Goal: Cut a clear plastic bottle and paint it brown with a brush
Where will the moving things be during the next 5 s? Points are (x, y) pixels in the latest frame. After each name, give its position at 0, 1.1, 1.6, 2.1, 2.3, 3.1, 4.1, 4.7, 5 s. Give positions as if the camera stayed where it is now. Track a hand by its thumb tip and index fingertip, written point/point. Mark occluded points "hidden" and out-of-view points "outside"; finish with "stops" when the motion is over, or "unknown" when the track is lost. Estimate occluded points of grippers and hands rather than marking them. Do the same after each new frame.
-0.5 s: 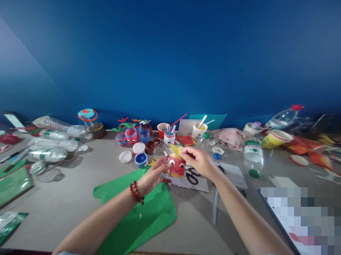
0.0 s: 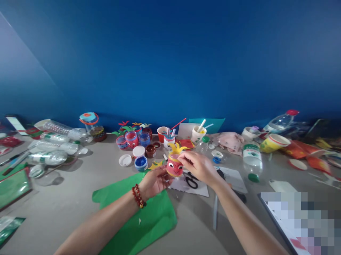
red craft cup with eyes and yellow leaves: (175, 164) (166, 161) (172, 166) (175, 169) (171, 171) (170, 176) (170, 180) stops
left hand: (167, 169)/(168, 167) (161, 167)/(159, 164) (166, 172)/(165, 169) (168, 173)/(161, 155) (170, 177)/(165, 156) (174, 183)/(168, 166) (168, 169)/(169, 171) (170, 171)/(170, 169) (167, 170)/(168, 171)
right hand: (180, 158)/(181, 164) (174, 177)/(179, 152) (171, 175)/(181, 153) (171, 180)/(181, 157) (170, 184)/(178, 158) (181, 168)/(181, 171) (177, 172)/(180, 179) (178, 172)/(182, 179) (175, 173)/(178, 173)

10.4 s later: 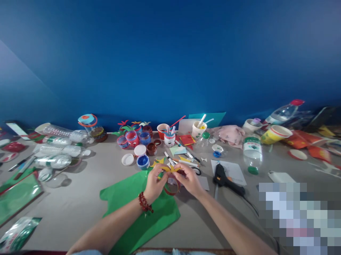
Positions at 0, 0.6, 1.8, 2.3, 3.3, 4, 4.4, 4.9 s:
left hand: (168, 171)/(171, 173) (167, 172)/(168, 172) (167, 191)/(168, 157) (169, 193)/(169, 163) (166, 176)/(164, 164) (166, 176)/(167, 165) (173, 188)/(169, 165) (170, 183)/(166, 161)
right hand: (174, 172)/(174, 173) (176, 173)/(177, 173) (184, 184)/(175, 169) (182, 183)/(176, 172) (179, 179)/(172, 176) (179, 175)/(178, 180) stops

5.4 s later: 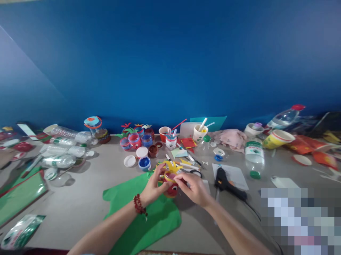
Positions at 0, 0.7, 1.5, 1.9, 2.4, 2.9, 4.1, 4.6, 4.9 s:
red craft cup with eyes and yellow leaves: (170, 183) (166, 176) (111, 156) (114, 155) (114, 155) (119, 153) stops
left hand: (171, 182)/(167, 164) (164, 176)/(160, 157) (112, 158)/(105, 149) (118, 162)/(107, 150) (120, 161)/(109, 148) (123, 160)/(111, 147) (152, 230)/(161, 198) (170, 191)/(171, 191) (173, 195)/(168, 196)
right hand: (177, 180)/(175, 184) (190, 171)/(186, 172) (183, 176)/(181, 178) (181, 176)/(179, 178) (181, 176)/(179, 178) (179, 177)/(179, 182) (180, 176)/(180, 181) (186, 169)/(185, 173) (185, 169)/(183, 166)

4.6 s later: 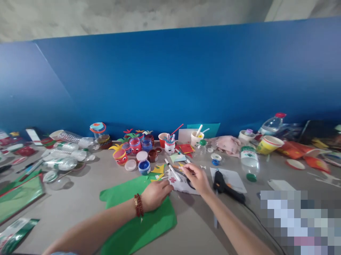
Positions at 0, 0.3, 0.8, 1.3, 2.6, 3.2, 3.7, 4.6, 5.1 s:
cut clear bottle top with green cap: (201, 149) (201, 149) (201, 149) (201, 149) (189, 158) (168, 181) (177, 176) (175, 178) (174, 181)
left hand: (169, 190)/(170, 192) (172, 194)/(168, 196) (160, 179)/(167, 175) (168, 186)/(170, 187) (164, 182)/(169, 180) (169, 190)/(173, 175) (184, 188)/(179, 174) (184, 183)/(178, 173) (175, 173)/(183, 177)
right hand: (184, 168)/(183, 172) (184, 168)/(182, 166) (184, 169)/(182, 171) (179, 175)/(179, 175) (193, 147)/(192, 144) (169, 166)/(169, 165) (178, 154)/(182, 164) (180, 153)/(188, 165) (181, 153)/(190, 163)

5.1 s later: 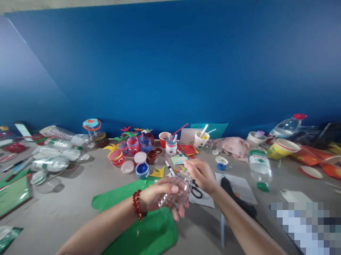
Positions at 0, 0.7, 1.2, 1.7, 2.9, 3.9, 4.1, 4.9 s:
cut clear bottle top with green cap: (175, 191) (177, 178) (176, 180) (178, 183) (177, 189) (171, 180) (171, 181) (166, 174)
black-handled scissors: (193, 188) (193, 188) (193, 188) (193, 188) (193, 188) (191, 184) (192, 185) (197, 181)
left hand: (178, 189)/(187, 192) (183, 192)/(177, 173) (184, 192)/(179, 177) (184, 189)/(183, 181) (178, 183)/(184, 180) (167, 173)/(177, 170) (168, 175)/(178, 171) (168, 176)/(174, 169)
right hand: (186, 161)/(196, 173) (181, 159)/(194, 170) (183, 160)/(192, 173) (181, 158)/(194, 171) (177, 164)/(186, 176) (197, 189)/(196, 185) (198, 189)/(198, 187) (198, 184)/(197, 183)

